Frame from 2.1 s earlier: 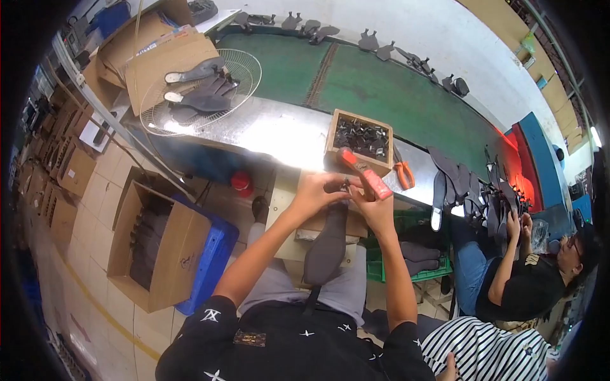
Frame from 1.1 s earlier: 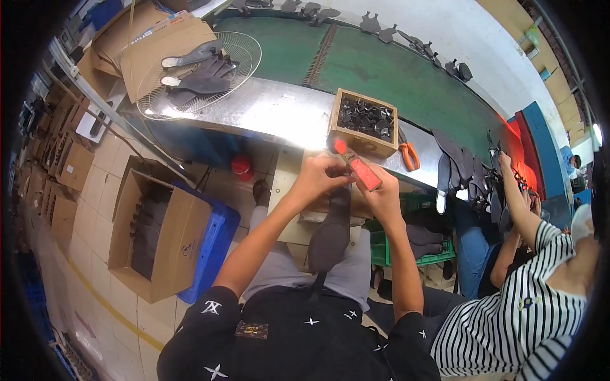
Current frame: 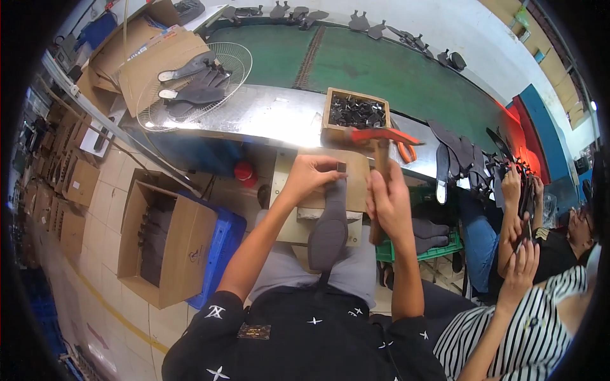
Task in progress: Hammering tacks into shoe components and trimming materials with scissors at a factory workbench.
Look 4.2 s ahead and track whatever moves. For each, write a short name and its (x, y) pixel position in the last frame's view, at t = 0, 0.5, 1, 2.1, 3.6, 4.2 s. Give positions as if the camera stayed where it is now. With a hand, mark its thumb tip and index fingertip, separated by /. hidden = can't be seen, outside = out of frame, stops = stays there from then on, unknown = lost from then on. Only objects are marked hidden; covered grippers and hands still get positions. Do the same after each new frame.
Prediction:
red-headed hammer with wooden handle: (381, 157) (370, 173) (362, 183) (336, 197) stops
dark heeled shoe sole: (330, 229) (329, 230) (333, 231) (330, 310) (400, 263) (440, 235)
left hand: (340, 175)/(341, 166) (340, 175)/(341, 167) (345, 190)/(331, 137) (344, 290)/(350, 288) (421, 250)/(430, 208) (416, 198)/(420, 184)
right hand: (373, 175)/(370, 164) (368, 198)/(373, 177) (360, 206)/(366, 186) (353, 278)/(337, 253) (416, 258)/(415, 243) (494, 173)/(498, 172)

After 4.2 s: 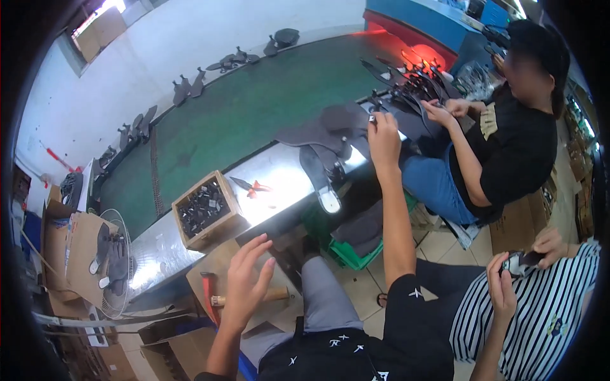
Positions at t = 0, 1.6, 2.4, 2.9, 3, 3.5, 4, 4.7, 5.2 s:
red-headed hammer with wooden handle: (221, 300) (338, 255) (281, 250) (205, 245) (233, 238) (237, 244) (235, 250) (232, 263) (242, 264)
dark heeled shoe sole: (347, 120) (209, 331) (209, 331) (242, 316) (242, 311) (239, 316) (240, 317) (233, 322) (232, 324)
left hand: (271, 261)/(268, 243) (192, 240)/(188, 234) (226, 290)/(212, 278) (211, 265)/(207, 253) (229, 259)/(223, 248) (234, 266)/(226, 257) (233, 266)/(226, 256) (227, 268)/(224, 255) (230, 267)/(222, 253)
right hand: (370, 123)/(373, 117) (307, 269)/(302, 264) (249, 286)/(245, 272) (214, 264)/(209, 257) (227, 258)/(225, 247) (229, 265)/(227, 255) (234, 264)/(227, 254) (232, 289)/(226, 269) (234, 299)/(228, 272)

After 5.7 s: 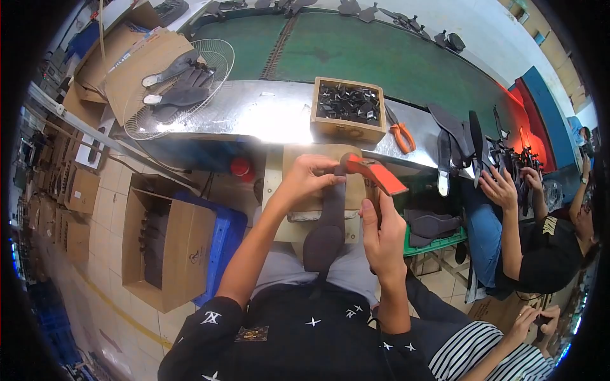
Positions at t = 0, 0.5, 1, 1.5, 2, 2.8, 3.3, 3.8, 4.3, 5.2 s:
red-headed hammer with wooden handle: (372, 181) (362, 178) (361, 179) (378, 185) (333, 197) stops
orange-handled pliers: (398, 131) (398, 131) (398, 131) (398, 131) (398, 131) (407, 125) (393, 262) (388, 264) (386, 265) (381, 270)
dark heeled shoe sole: (326, 232) (325, 233) (324, 232) (327, 229) (321, 300) (333, 310) (344, 310) (326, 310) (326, 309) (319, 306)
left hand: (339, 180)/(342, 168) (340, 181)/(342, 170) (336, 188)/(317, 132) (333, 201)/(339, 188) (329, 265)/(325, 265) (342, 285)/(337, 271) (353, 281)/(354, 288) (338, 277)/(340, 282) (335, 278)/(339, 282) (327, 273)/(320, 277)
right hand: (366, 204)/(371, 184) (360, 199)/(366, 180) (357, 201)/(367, 179) (369, 203)/(374, 181) (333, 245)/(321, 223) (409, 133)/(415, 133) (394, 280)/(389, 267) (402, 282)/(388, 269) (403, 287)/(382, 268) (390, 291)/(378, 278)

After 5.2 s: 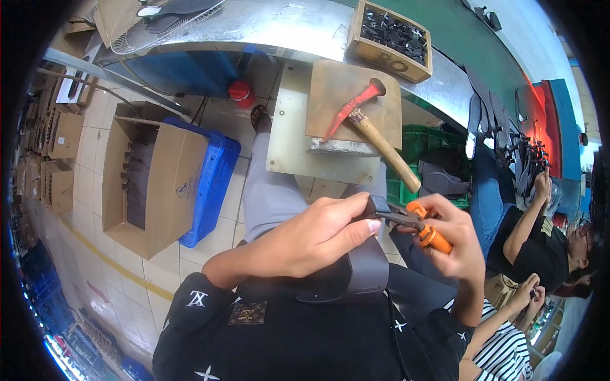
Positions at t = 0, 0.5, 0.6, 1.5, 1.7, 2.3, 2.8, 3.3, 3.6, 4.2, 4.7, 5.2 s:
red-headed hammer with wooden handle: (368, 129) (368, 129) (368, 129) (368, 129) (368, 129) (368, 129) (368, 129) (368, 129) (368, 129) (368, 129) (378, 138) (436, 199)
orange-handled pliers: (417, 225) (451, 99) (446, 87) (451, 81) stops
dark heeled shoe sole: (364, 267) (370, 286) (368, 292) (390, 325) (400, 315) (442, 236) (451, 179) (457, 184) stops
dark heeled shoe sole: hidden hidden hidden hidden hidden hidden hidden (503, 139) (488, 137) (443, 150) (328, 180) (367, 141)
left hand: (376, 223)/(357, 226) (383, 242)/(363, 231) (379, 244)/(358, 232) (402, 295)/(385, 282) (405, 280)/(394, 268) (425, 213)/(445, 180) (358, 159)/(363, 151) (361, 146)/(368, 135) (372, 153)/(381, 142) (419, 193)/(435, 144) (351, 122)/(352, 104) (398, 47)/(396, 32)
right hand: (424, 251)/(414, 233) (447, 108)/(447, 102) (438, 93)/(444, 92) (420, 292)/(419, 267) (411, 268)/(414, 261) (437, 232)/(447, 213) (457, 170)/(467, 174) (513, 146)/(515, 150) (488, 141)/(493, 137) (467, 216)/(463, 211) (398, 170)/(415, 142) (416, 205)/(411, 197)

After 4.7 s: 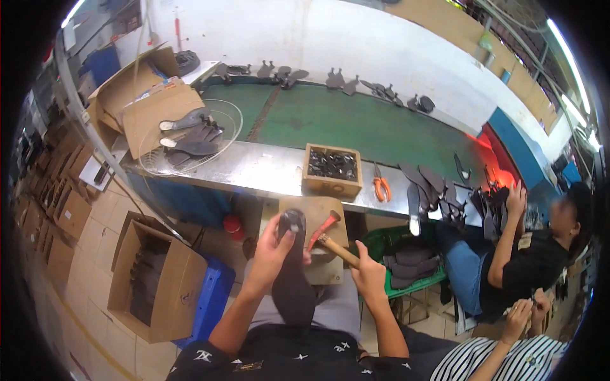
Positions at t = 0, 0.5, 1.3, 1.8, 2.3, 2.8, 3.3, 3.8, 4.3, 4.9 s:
red-headed hammer with wooden handle: (333, 246) (392, 278) (407, 283) (449, 321) (443, 335) (360, 195) (329, 188) (319, 194) (335, 206) (344, 202)
dark heeled shoe sole: (292, 274) (314, 245) (314, 245) (314, 245) (314, 245) (312, 245) (316, 259) stops
small black heel tip: hidden hidden hidden (418, 285) (375, 335) (341, 250) (321, 204) hidden hidden (320, 207)
left hand: (293, 231)/(298, 222) (333, 174)/(330, 163) (348, 155)/(343, 153) (397, 287)/(413, 289) (349, 337)/(362, 338) (319, 204)/(314, 189) (319, 215)/(318, 202) (320, 214)/(318, 203) (320, 213)/(322, 206) (320, 221)/(317, 192)
right hand: (355, 266)/(360, 241) (374, 287)/(370, 283) (389, 287)/(385, 283) (417, 315)/(414, 306) (376, 347)/(381, 335) (338, 220)/(336, 214) (326, 207)/(325, 199) (331, 210)/(328, 199) (340, 234)/(345, 212) (344, 233)/(351, 208)

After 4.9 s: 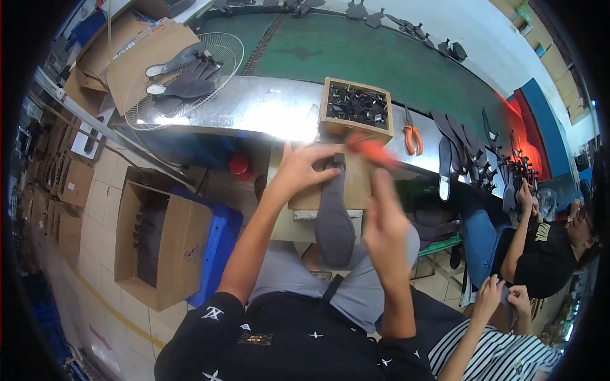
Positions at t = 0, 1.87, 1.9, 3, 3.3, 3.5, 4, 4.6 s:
red-headed hammer with wooden handle: (374, 160) (364, 204) (364, 204) (364, 204) (364, 204) (361, 213) (416, 298) (468, 237)
dark heeled shoe sole: hidden hidden hidden (492, 133) (359, 180) (315, 217) (333, 212) (333, 212)
left hand: (338, 175)/(336, 139) (201, 209)/(200, 197) (210, 216)/(209, 206) (469, 112)/(474, 102) (363, 91)/(365, 83) (328, 153)/(331, 147) (355, 109)/(345, 104) (385, 117)/(384, 115)
right hand: (372, 201)/(383, 171) (318, 225)/(321, 224) (316, 225)/(319, 224) (382, 274)/(397, 266) (353, 210)/(380, 177) (372, 230)/(387, 219) (397, 295)/(392, 301) (428, 228)/(432, 212)

